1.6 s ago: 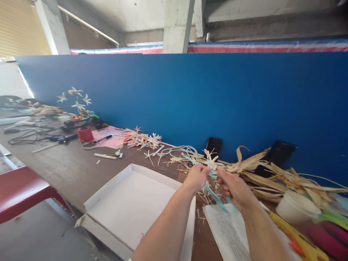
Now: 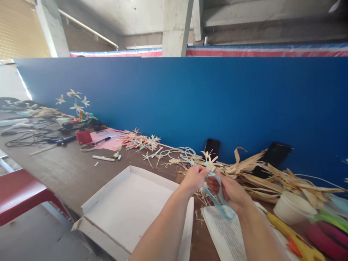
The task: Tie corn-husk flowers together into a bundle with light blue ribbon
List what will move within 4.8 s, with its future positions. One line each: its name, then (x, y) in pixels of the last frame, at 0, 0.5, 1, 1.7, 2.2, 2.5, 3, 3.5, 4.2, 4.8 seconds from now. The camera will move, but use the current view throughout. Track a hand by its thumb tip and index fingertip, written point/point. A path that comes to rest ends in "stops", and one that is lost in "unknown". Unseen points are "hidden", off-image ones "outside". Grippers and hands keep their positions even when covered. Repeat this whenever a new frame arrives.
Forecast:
left hand: (208, 169)/(207, 175) (210, 171)/(208, 176) (213, 171)/(214, 174) (216, 169)/(217, 174) (214, 172)/(213, 174) (208, 172)/(209, 174) (207, 170)/(210, 174) (217, 169)/(212, 173) (220, 173)/(213, 176) (220, 174)/(213, 177)
right hand: (214, 172)/(211, 175) (212, 175)/(213, 178) (213, 174)/(211, 175) (215, 172)/(214, 173) (215, 172)/(213, 171) (213, 172)/(214, 175) (214, 169)/(214, 172) stops

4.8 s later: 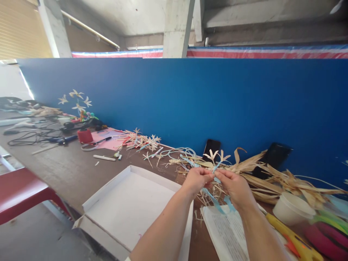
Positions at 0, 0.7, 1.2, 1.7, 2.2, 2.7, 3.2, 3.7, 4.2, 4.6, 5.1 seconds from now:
left hand: (219, 174)/(213, 177) (213, 170)/(207, 176) (214, 170)/(207, 178) (215, 172)/(210, 179) (213, 169)/(212, 175) (210, 164)/(210, 173) (214, 170)/(209, 175) (211, 169)/(209, 172) (212, 167)/(210, 173) (216, 172)/(208, 176) (214, 171)/(207, 177)
right hand: (215, 172)/(213, 170) (209, 177)/(208, 181) (213, 179)/(211, 182) (215, 180)/(214, 184) (213, 177)/(214, 182) (213, 175)/(215, 181) (211, 177)/(213, 183) (212, 176)/(213, 182) (213, 175)/(215, 181) (210, 177)/(214, 184) (213, 178)/(216, 184)

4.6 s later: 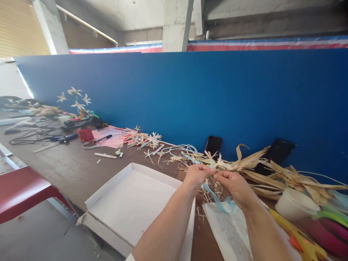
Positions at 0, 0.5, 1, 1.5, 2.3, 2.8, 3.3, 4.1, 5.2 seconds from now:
left hand: (219, 169)/(210, 173) (217, 168)/(210, 174) (218, 167)/(211, 173) (220, 173)/(212, 179) (221, 175)/(212, 180) (222, 174)/(213, 180) (217, 168)/(214, 172) stops
right hand: (213, 174)/(216, 181) (215, 175)/(219, 181) (217, 174)/(221, 181) (218, 178)/(225, 187) (221, 181)/(230, 189) (220, 182)/(227, 190) (215, 175)/(219, 181) (214, 175)/(217, 181) (212, 173)/(213, 176)

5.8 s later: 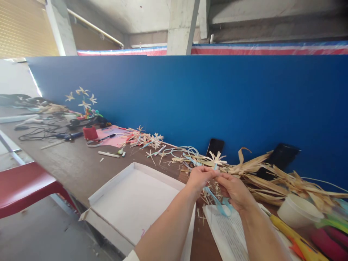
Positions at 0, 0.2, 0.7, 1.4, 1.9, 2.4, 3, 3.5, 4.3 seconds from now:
right hand: (213, 175)/(215, 179) (212, 175)/(215, 182) (216, 177)/(219, 182) (215, 175)/(218, 181) (214, 176)/(215, 181) (217, 174)/(219, 179) (217, 180)/(224, 186) (218, 183)/(219, 187) (218, 180)/(225, 185)

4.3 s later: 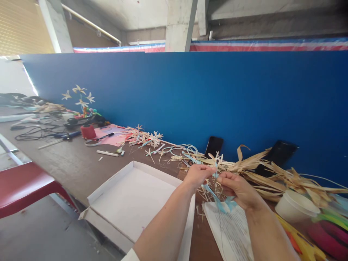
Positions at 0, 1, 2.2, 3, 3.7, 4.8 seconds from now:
right hand: (217, 177)/(224, 182) (216, 176)/(220, 181) (215, 174)/(215, 175) (214, 172)/(215, 177) (214, 169)/(215, 175) (219, 175)/(219, 180)

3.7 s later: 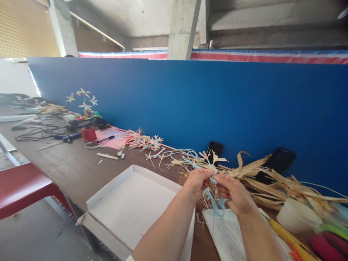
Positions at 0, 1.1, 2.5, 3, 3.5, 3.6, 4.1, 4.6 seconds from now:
corn-husk flower sprig: (212, 165) (217, 166) (215, 163) (225, 158) (220, 161) (221, 162) (217, 159) (217, 161)
light blue ribbon: (214, 203) (214, 206) (214, 202) (220, 199) (215, 196) (214, 196) stops
left hand: (216, 170)/(213, 174) (220, 175)/(214, 181) (220, 172)/(214, 175) (231, 166)/(225, 172) (217, 166)/(218, 171) (215, 167)/(217, 170) (220, 166)/(215, 171) (220, 166)/(215, 172)
right hand: (215, 175)/(216, 181) (220, 182)/(220, 186) (215, 178)/(217, 183) (227, 173)/(226, 175) (220, 173)/(222, 177) stops

